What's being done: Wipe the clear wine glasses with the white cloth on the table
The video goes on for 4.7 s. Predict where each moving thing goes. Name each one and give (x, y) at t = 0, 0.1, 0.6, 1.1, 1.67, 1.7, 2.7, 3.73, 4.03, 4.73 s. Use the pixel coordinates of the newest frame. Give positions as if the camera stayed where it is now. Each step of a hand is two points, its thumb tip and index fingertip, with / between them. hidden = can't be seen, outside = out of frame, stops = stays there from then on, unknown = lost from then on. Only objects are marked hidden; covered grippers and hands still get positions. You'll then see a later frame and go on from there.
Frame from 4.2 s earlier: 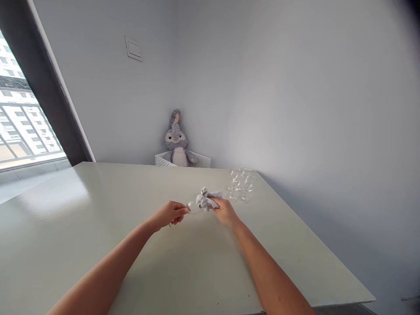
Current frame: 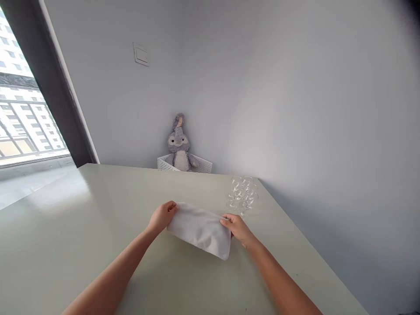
white cloth: (199, 230) (197, 236) (207, 223) (172, 189) (78, 212) (85, 211) (206, 263) stops
clear wine glass: (241, 207) (241, 207) (241, 207) (241, 207) (241, 207) (241, 207) (246, 205) (197, 209) (186, 200) (128, 185)
clear wine glass: hidden hidden hidden hidden hidden hidden (235, 198) (205, 200) (193, 205) (141, 187)
left hand: (178, 206)/(178, 207) (178, 209)/(178, 206) (220, 222)/(214, 230) (186, 193)/(180, 185) (106, 205)/(93, 202) (112, 207)/(101, 203) (214, 247)/(220, 251) (200, 221)/(201, 218) (194, 217)/(196, 213) (145, 196)/(148, 195)
right hand: (222, 219)/(220, 221) (224, 222)/(222, 219) (231, 219)/(228, 222) (232, 222)/(230, 225) (227, 223)/(225, 227) (227, 223)/(224, 227) (243, 212)/(245, 209) (202, 204)/(201, 199) (194, 202)/(189, 204) (212, 212)/(208, 212)

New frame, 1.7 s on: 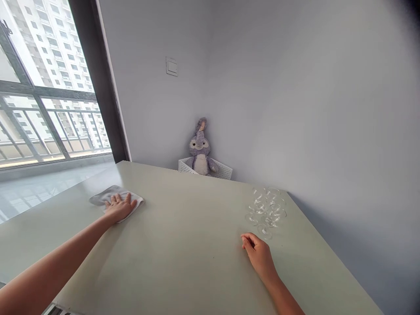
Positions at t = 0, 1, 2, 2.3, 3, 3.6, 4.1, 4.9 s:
white cloth: (116, 200) (216, 278) stops
clear wine glass: (264, 222) (268, 222) (211, 216) (200, 205) (150, 183) (150, 183) (156, 192) (150, 183)
clear wine glass: hidden (256, 211) (221, 207) (208, 211) (161, 186) (164, 189) stops
left hand: (136, 200)/(128, 195) (227, 263)/(232, 269) (213, 230)/(215, 226) (208, 224)/(210, 220) (164, 194)/(167, 194) (166, 197)/(167, 197) (160, 198)/(161, 195) (139, 192)/(137, 186)
right hand: (244, 238)/(241, 242) (264, 229)/(267, 225) (217, 211)/(217, 206) (209, 208)/(204, 209) (228, 222)/(223, 222) (227, 225)/(221, 224) (227, 225)/(221, 225) (244, 216)/(247, 209)

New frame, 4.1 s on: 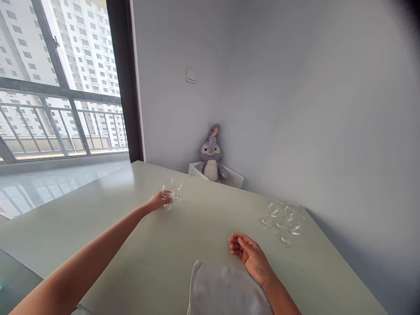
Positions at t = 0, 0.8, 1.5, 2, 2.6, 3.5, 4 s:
clear wine glass: (168, 194) (162, 184) stops
clear wine glass: (270, 215) (270, 215) (214, 219) (167, 206) (159, 194) stops
clear wine glass: (289, 232) (289, 232) (289, 232) (289, 232) (278, 234) (194, 221) (172, 202)
clear wine glass: hidden hidden (292, 216) (292, 216) (292, 216) (288, 216) (250, 221)
left hand: (171, 201)/(172, 197) (152, 193)/(151, 186) (213, 230)/(211, 220) (172, 209)/(171, 209) (162, 198)/(159, 200) (199, 231)/(197, 214) (180, 207)/(179, 206)
right hand: (240, 237)/(233, 236) (257, 229)/(261, 222) (210, 230)/(208, 226) (290, 246)/(300, 245) (275, 237)/(279, 234) (278, 219)/(284, 216) (241, 226)/(241, 223)

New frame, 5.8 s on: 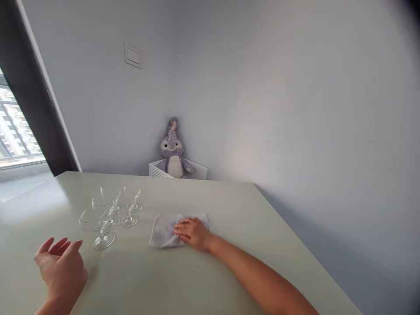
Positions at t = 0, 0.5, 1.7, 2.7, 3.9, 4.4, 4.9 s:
white cloth: (177, 230) (253, 204) (215, 220) (216, 226) hidden (184, 262) (201, 256)
clear wine glass: (97, 227) (97, 227) (96, 229) (125, 231) (191, 218) (185, 225) (187, 224)
right hand: (181, 237)/(173, 233) (253, 207)/(250, 204) (212, 227)/(210, 224) (219, 219)/(218, 223) unknown

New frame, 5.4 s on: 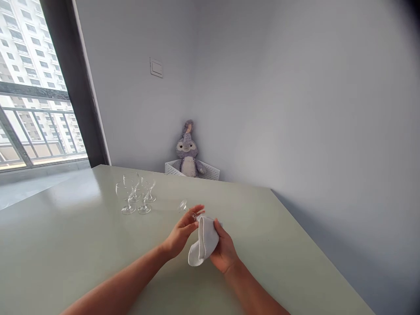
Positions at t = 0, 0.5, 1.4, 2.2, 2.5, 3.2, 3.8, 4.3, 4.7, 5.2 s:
white cloth: (204, 240) (199, 245) (197, 248) (208, 237) (198, 242) (207, 234) (211, 216) (200, 240) (194, 246) (196, 272)
clear wine glass: (195, 215) (196, 217) (197, 220) (197, 217) (197, 221) (204, 217) (207, 225) (206, 215) (209, 219) (213, 224)
left hand: (199, 221)/(202, 209) (196, 215)/(201, 208) (196, 215)/(198, 220) (197, 215)/(201, 209) (194, 212)/(199, 222) (198, 224)/(199, 223) (202, 237)/(199, 241) (201, 230)/(199, 236) unknown
right hand: (215, 219)/(208, 222) (207, 224)/(200, 224) (200, 232)/(196, 227) (209, 223)/(203, 222) (198, 237)/(196, 232) (214, 222)/(212, 222) (207, 225)/(207, 221) (212, 221)/(201, 221) (194, 244)/(186, 229) (200, 234)/(203, 213)

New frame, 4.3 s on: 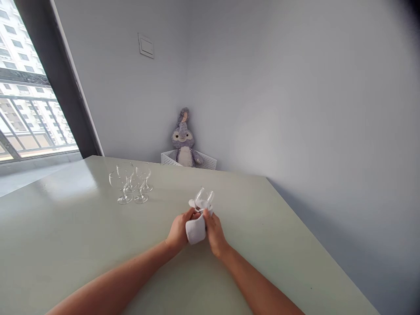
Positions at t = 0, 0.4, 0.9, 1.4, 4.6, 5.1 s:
white cloth: (196, 227) (191, 232) (193, 256) (188, 240) (188, 240) (194, 241)
clear wine glass: (139, 187) (139, 187) (139, 187) (139, 187) (147, 187) (166, 190)
clear wine glass: (203, 203) (205, 207) (207, 214) (247, 189) stops
right hand: (208, 208)/(197, 208) (191, 230)/(183, 217) (196, 221)/(200, 201) (236, 189)/(231, 197) (178, 282)/(171, 266) (190, 219)/(191, 226)

